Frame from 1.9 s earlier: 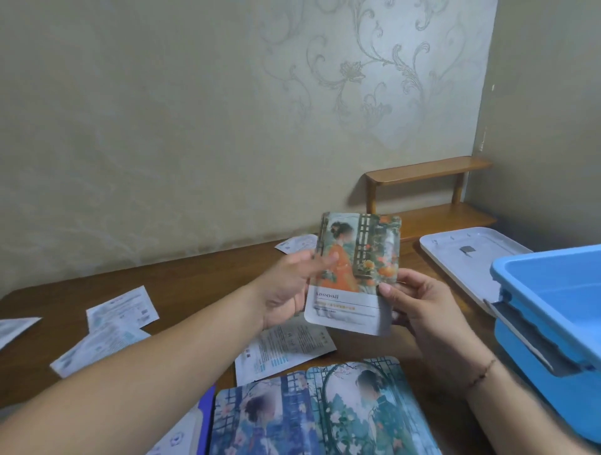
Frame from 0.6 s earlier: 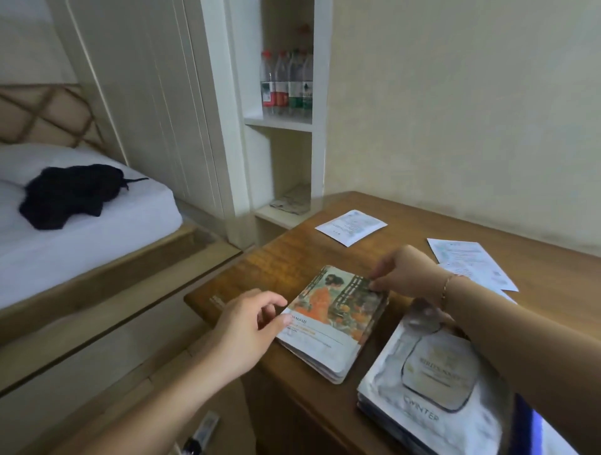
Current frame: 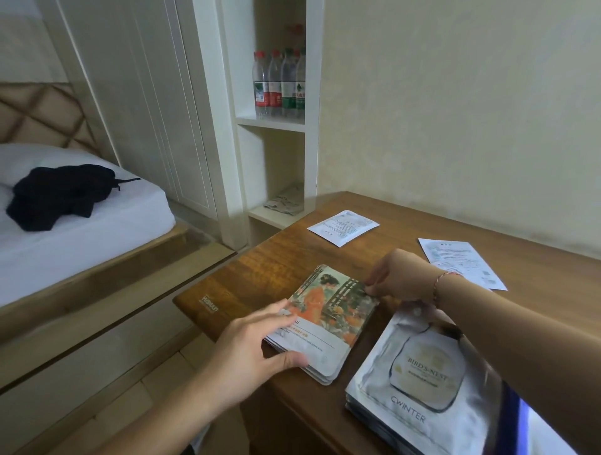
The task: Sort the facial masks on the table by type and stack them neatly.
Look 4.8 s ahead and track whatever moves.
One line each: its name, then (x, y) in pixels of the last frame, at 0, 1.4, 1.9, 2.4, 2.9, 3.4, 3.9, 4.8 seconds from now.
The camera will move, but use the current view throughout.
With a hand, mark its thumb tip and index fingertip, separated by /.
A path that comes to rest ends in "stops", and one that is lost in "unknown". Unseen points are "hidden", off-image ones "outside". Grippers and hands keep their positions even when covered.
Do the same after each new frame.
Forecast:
orange illustrated mask packet: (324, 321) (380, 289) stops
white mask sachet with teal label: hidden (472, 296) (511, 259) (593, 290) (586, 352) outside outside outside
left hand: (310, 361)/(297, 310) (443, 308)/(446, 281) (464, 225)/(436, 238) (556, 289)/(536, 263) (554, 346)/(550, 302) outside outside outside
right hand: (365, 289)/(363, 285) (506, 281)/(507, 291) (530, 265)/(534, 261) outside (598, 330)/(595, 305) outside outside outside

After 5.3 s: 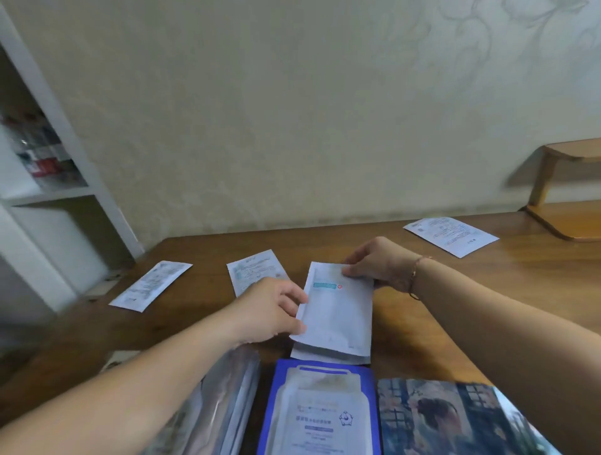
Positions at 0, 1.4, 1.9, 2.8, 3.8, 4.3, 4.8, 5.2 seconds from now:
white mask sachet with teal label: (336, 310) (375, 302) (375, 302) (375, 302) hidden hidden hidden hidden
white mask sachet with teal label: (451, 235) (448, 260) (466, 299) (452, 284) (340, 324) (332, 323) (336, 315) (345, 305)
left hand: (306, 331)/(309, 304) (421, 299)/(414, 272) (449, 278)/(422, 258) (442, 312)/(463, 287) (301, 343)/(303, 311) (311, 322)/(302, 304) (308, 313)/(307, 311) (310, 310)/(312, 304)
right hand: (341, 271)/(341, 267) (448, 288)/(458, 285) (498, 337)/(484, 321) (466, 256)/(460, 246) (333, 298)/(339, 281) (331, 288)/(351, 273) (352, 307)/(357, 309) (355, 294)/(358, 273)

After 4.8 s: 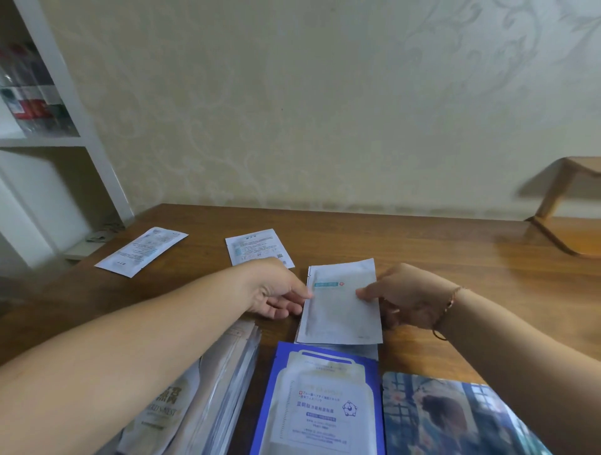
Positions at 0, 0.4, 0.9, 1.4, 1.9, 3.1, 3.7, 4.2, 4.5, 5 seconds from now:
white mask sachet with teal label: (341, 303) (353, 294) (345, 264) (341, 298) (335, 310) (330, 326) (330, 326) hidden hidden hidden
white mask sachet with teal label: (258, 250) (258, 250) (258, 250) (258, 250) (258, 250) (237, 226) (331, 291) (338, 304) (334, 306) (312, 303)
white mask sachet with teal label: (141, 251) (141, 251) (141, 251) (141, 251) (141, 251) (141, 251) (141, 251) (141, 251) (141, 251) (159, 245)
left hand: (313, 298)/(311, 296) (316, 295)/(317, 289) (318, 265)/(324, 259) (312, 298)/(305, 310) (306, 304)/(294, 311) (221, 227)/(227, 239) (301, 311)/(294, 303) (307, 321)/(298, 306) (306, 332)/(294, 323) (163, 258)/(140, 252)
right hand: (359, 297)/(363, 299) (364, 284)/(367, 263) (347, 277)/(340, 262) (355, 270)/(363, 243) (342, 281)/(354, 271) (284, 202)/(282, 215) (334, 258)/(328, 259) (340, 270)/(336, 266) (337, 274)/(331, 263) (301, 237)/(305, 235)

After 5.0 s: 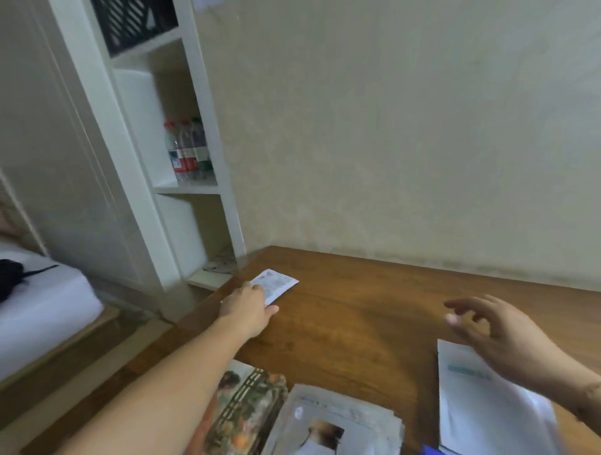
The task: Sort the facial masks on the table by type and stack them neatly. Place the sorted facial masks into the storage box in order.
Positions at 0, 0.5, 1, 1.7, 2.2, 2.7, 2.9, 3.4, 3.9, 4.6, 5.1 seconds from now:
white mask sachet with teal label: (269, 286) (318, 302) (359, 298) (488, 396) (488, 405) (480, 403) stops
left hand: (278, 304)/(258, 295) (289, 308)/(299, 297) (318, 284)/(319, 282) (452, 341)/(450, 334) (450, 367)/(430, 348) (557, 358)/(524, 336) outside unknown
right hand: (450, 313)/(439, 305) (358, 333)/(351, 285) (378, 307)/(380, 317) (550, 431)/(529, 369) (543, 454)/(524, 379) outside unknown

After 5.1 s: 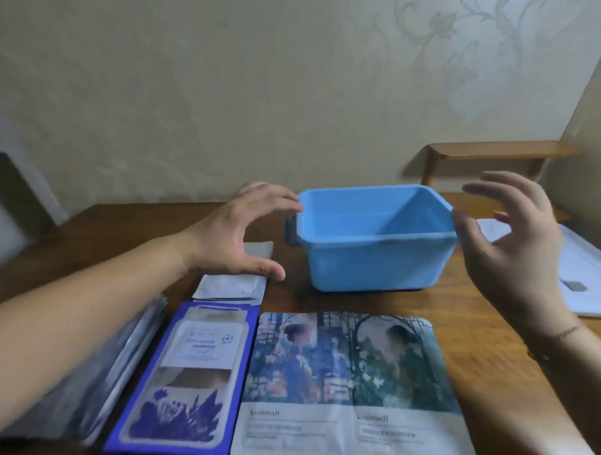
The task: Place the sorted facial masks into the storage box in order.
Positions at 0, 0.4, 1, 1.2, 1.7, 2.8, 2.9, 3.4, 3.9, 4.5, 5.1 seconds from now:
blue illustrated mask packets: (299, 385) (299, 385) (330, 400) (296, 377) (268, 335) (325, 148) (351, 154) (366, 235) (358, 249) (349, 264) (355, 251)
left hand: (287, 273)/(301, 213) outside/(293, 442) outside/(295, 449) (272, 443)/(283, 428) (255, 326)/(236, 277) (326, 142)/(318, 165) (312, 148)/(301, 154) (320, 211)/(319, 197) (322, 225)/(321, 213) (303, 215)/(321, 215) (310, 214)/(323, 215)
right hand: (458, 205)/(462, 189) (302, 344)/(298, 315) (289, 313)/(290, 315) (290, 320)/(293, 316) (278, 304)/(276, 288) (370, 157)/(364, 160) (393, 165)/(386, 167) (397, 222)/(390, 222) (384, 236)/(394, 242) (332, 276)/(315, 247) (336, 250)/(324, 232)

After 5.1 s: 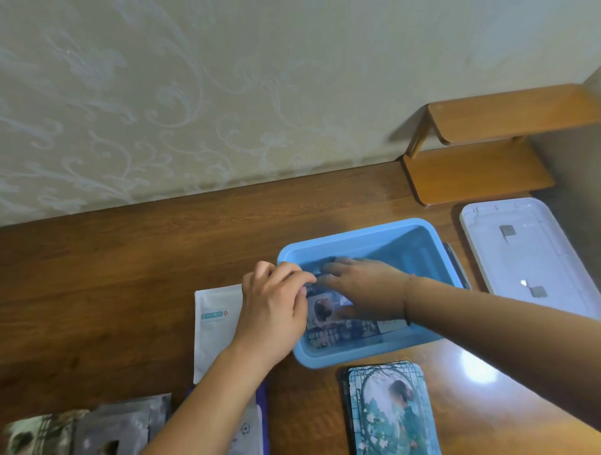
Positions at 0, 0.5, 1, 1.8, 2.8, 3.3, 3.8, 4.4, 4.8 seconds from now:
blue illustrated mask packets: (349, 314) (350, 305) (347, 312) (361, 308) (347, 311) stops
green illustrated mask packets: (392, 413) (392, 413) (392, 413) (392, 413) (390, 425) (391, 430) outside (381, 404) (374, 424)
left hand: (298, 289)/(312, 280) (291, 293)/(311, 281) (290, 294)/(312, 280) (337, 302)/(334, 277) outside/(395, 434) outside/(393, 444) (397, 445)/(401, 430) (369, 405)/(374, 415) (395, 446)/(379, 395)
right hand: (329, 312)/(311, 275) (351, 304)/(353, 272) (327, 299)/(325, 278) (379, 280)/(374, 275) (426, 438)/(429, 432) (409, 451)/(416, 435) outside (382, 420)/(379, 400) (395, 451)/(381, 423)

